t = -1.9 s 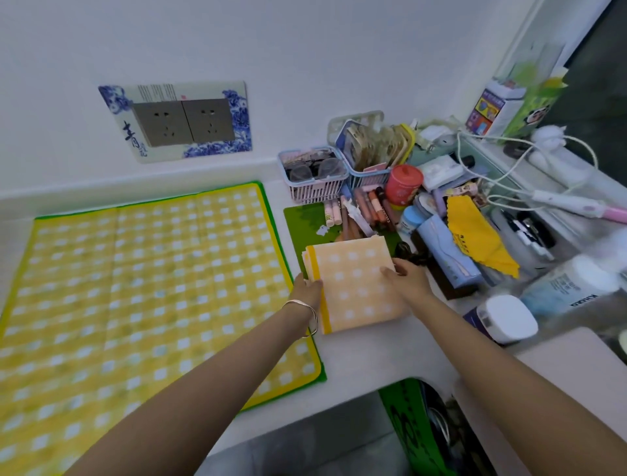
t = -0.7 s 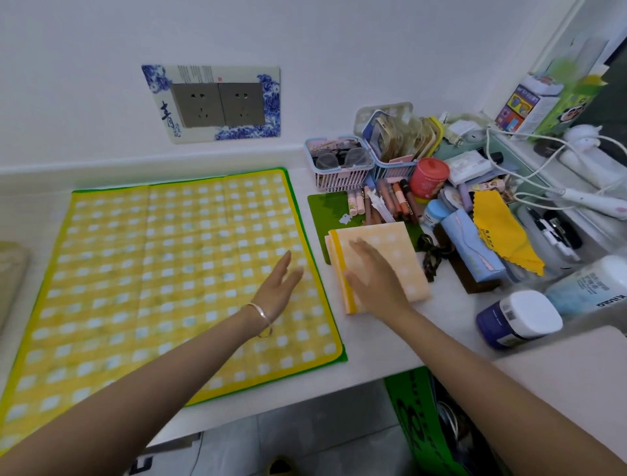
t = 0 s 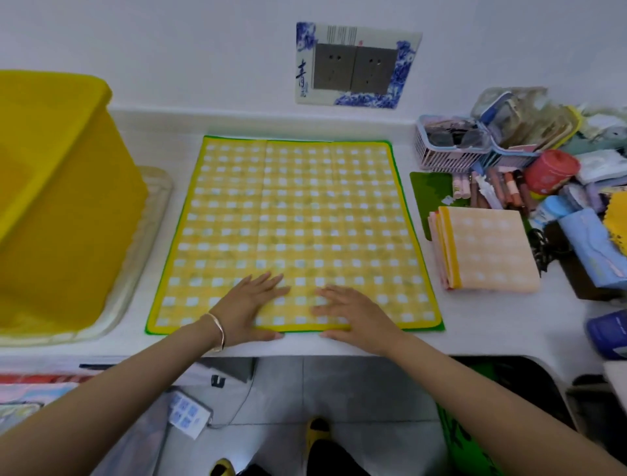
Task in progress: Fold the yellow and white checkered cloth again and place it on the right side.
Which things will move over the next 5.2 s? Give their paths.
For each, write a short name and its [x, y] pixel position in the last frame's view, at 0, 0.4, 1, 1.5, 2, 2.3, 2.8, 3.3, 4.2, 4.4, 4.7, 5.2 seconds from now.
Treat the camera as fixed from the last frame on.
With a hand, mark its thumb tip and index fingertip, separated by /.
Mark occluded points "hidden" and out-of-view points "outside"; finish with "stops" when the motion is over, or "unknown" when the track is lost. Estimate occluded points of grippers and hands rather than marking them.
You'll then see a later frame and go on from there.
left hand: [284, 335]/[291, 283] [282, 335]/[288, 284] [268, 273]/[237, 280] [266, 221]/[256, 225] [288, 236]/[284, 209] [291, 242]/[286, 220] [291, 241]/[286, 218] [291, 240]/[286, 217] [215, 242]/[217, 220] [221, 242]/[219, 221] [262, 282]/[261, 242] [257, 282]/[271, 258]
right hand: [318, 331]/[311, 307] [322, 326]/[310, 308] [339, 274]/[363, 281] [339, 227]/[360, 230] [334, 225]/[333, 212] [300, 234]/[299, 220] [349, 239]/[352, 221] [350, 238]/[354, 218] [301, 244]/[306, 226] [301, 244]/[303, 223] [324, 273]/[317, 248] [338, 282]/[327, 250]

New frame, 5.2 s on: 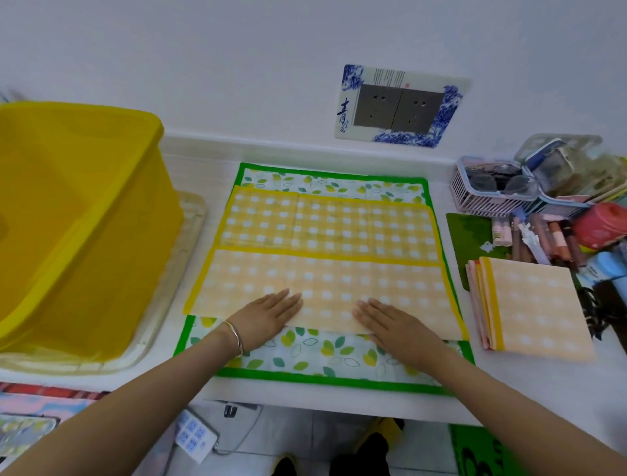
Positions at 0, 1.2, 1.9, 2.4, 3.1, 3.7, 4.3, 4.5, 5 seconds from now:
yellow and white checkered cloth: [328, 257] [337, 248] [332, 246] stops
left hand: [284, 323]/[299, 297] [320, 236]/[320, 210] [322, 265]/[318, 241] [324, 266]/[318, 239] [326, 268]/[318, 240] [303, 298]/[300, 284] [248, 294]/[242, 262] [251, 289]/[242, 261] [308, 243]/[305, 214]
right hand: [368, 330]/[359, 295] [371, 229]/[367, 216] [333, 294]/[329, 267] [393, 307]/[390, 279] [340, 269]/[342, 245] [339, 273]/[338, 249] [338, 275]/[339, 250] [339, 275]/[341, 249] [358, 288]/[356, 290]

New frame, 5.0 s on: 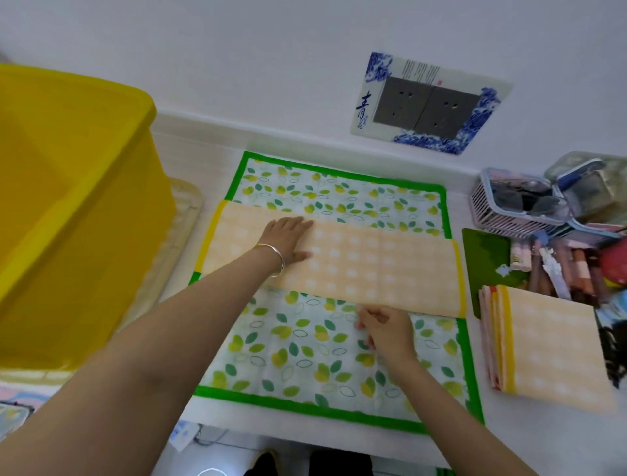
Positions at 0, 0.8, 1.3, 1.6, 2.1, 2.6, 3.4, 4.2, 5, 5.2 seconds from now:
yellow and white checkered cloth: [335, 259] [340, 280] [333, 282] [331, 282] [331, 282] [333, 260] [329, 240] [331, 242] [332, 242] [331, 258]
left hand: [309, 250]/[309, 216] [300, 266]/[287, 269] [294, 293]/[284, 300] [306, 319]/[299, 278] [289, 344]/[305, 309] [279, 285]/[289, 297] [293, 281]/[283, 284] [311, 330]/[322, 290] [272, 311]/[294, 288] [273, 322]/[294, 312]
right hand: [360, 307]/[358, 309] [392, 252]/[391, 246] [364, 292]/[369, 290] [391, 351]/[373, 325] [379, 352]/[353, 343] [375, 295]/[378, 315] [362, 282]/[373, 275] [330, 334]/[331, 297] [363, 323]/[359, 299] [362, 325]/[352, 301]

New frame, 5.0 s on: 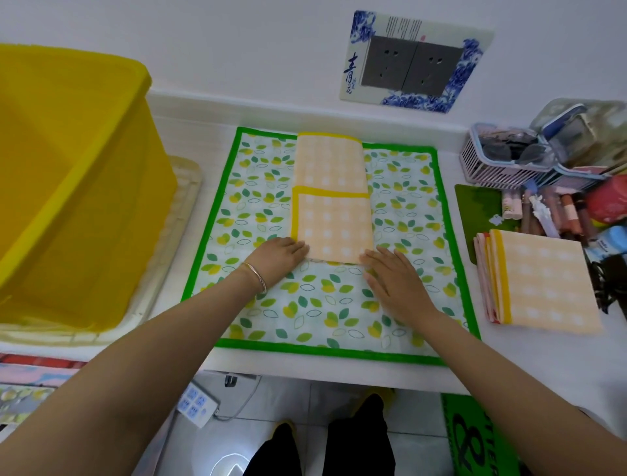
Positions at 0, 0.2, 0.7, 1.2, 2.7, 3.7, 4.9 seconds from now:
yellow and white checkered cloth: [332, 198] [332, 213] [328, 248] [329, 257] [332, 215] [334, 217] [553, 268]
left hand: [280, 273]/[299, 249] [282, 281]/[301, 269] [261, 289]/[312, 274] [282, 282]/[300, 262] [311, 272]/[312, 239] [297, 220]/[281, 209] [508, 254]/[499, 258]
right hand: [367, 272]/[361, 254] [366, 275]/[355, 256] [362, 310]/[347, 286] [372, 294]/[355, 270] [325, 256]/[330, 232] [366, 221]/[381, 216] [584, 259]/[584, 256]

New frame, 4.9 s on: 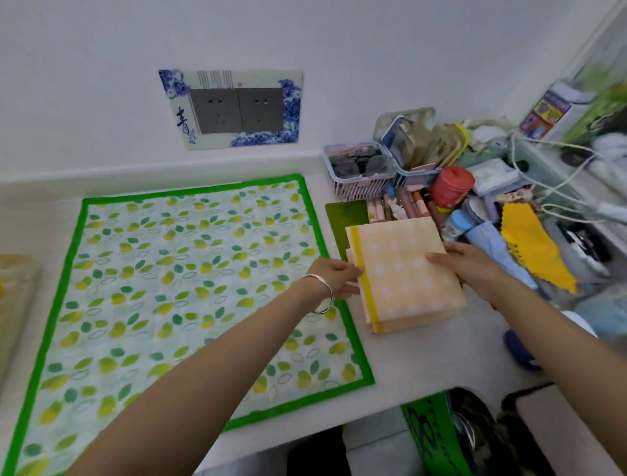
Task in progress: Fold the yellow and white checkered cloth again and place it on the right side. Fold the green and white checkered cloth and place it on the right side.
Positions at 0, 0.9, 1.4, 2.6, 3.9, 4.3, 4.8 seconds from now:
green-edged lemon print cloth: [196, 290] [196, 290] [196, 290] [189, 301] [200, 280] [198, 285] [192, 286]
left hand: [362, 269]/[359, 273] [352, 275]/[348, 279] [208, 379]/[209, 326] [179, 424]/[191, 381] [158, 284]/[158, 275] [194, 321]/[194, 292] [193, 320]/[194, 291]
right hand: [425, 254]/[428, 249] [415, 250]/[427, 230] [250, 378]/[246, 346] [240, 398]/[235, 389] [224, 269]/[228, 271] [226, 283]/[227, 277] [246, 302]/[250, 278]

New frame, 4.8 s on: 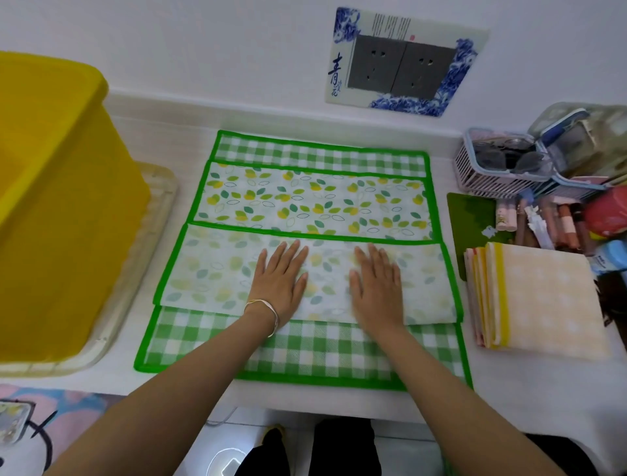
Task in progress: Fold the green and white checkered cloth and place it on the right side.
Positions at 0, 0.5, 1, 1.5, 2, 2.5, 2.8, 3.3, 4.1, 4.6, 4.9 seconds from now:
green-edged lemon print cloth: [313, 238] [313, 238] [313, 238] [313, 238] [313, 238] [313, 238] [313, 242] [323, 271] [313, 243] [311, 238] [311, 238]
left hand: [305, 272]/[305, 244] [306, 272]/[305, 244] [294, 274]/[301, 245] [221, 272]/[219, 242] [272, 332]/[283, 286] [257, 303]/[285, 283] [267, 289]/[276, 281] [273, 270]/[265, 272] [277, 206]/[275, 196] [303, 240]/[302, 216] [301, 240]/[301, 215]
right hand: [355, 271]/[359, 247] [393, 271]/[399, 243] [319, 269]/[320, 244] [319, 270]/[320, 244] [327, 319]/[317, 290] [388, 322]/[348, 295] [368, 303]/[351, 292] [373, 287]/[376, 298] [347, 209]/[348, 211] [339, 215]/[340, 201] [314, 233]/[317, 215]

